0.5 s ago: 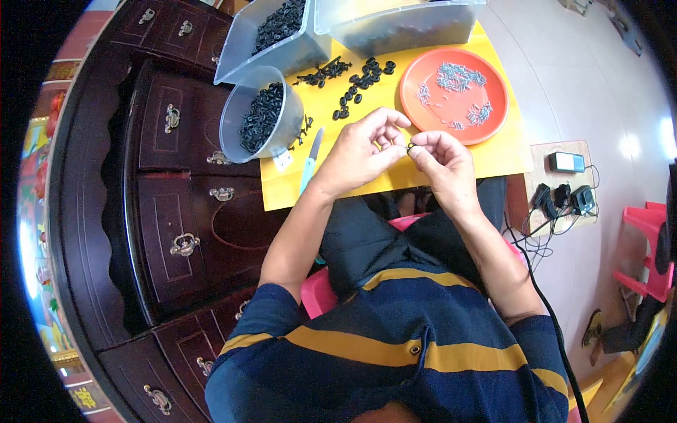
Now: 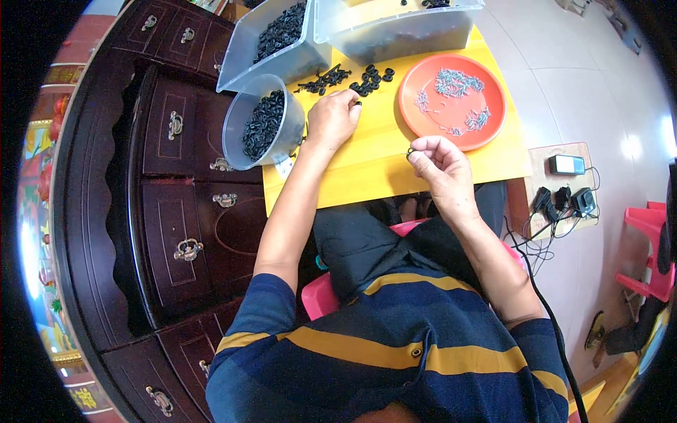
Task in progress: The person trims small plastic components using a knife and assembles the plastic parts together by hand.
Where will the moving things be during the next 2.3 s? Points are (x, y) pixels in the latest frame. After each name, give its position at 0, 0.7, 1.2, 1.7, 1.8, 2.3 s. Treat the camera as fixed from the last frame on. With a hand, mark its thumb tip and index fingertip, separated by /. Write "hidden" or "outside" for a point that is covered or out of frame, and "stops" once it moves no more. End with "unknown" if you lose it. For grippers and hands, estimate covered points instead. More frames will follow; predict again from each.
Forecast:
round black plastic wheel piece: (358, 103) (369, 116) (388, 142) (397, 150) (401, 152) (398, 156)
left hand: (356, 107)/(354, 102) (370, 118)/(367, 113) (392, 149)/(392, 134) (398, 160)/(403, 141) (401, 162)/(407, 144) (399, 162)/(411, 149)

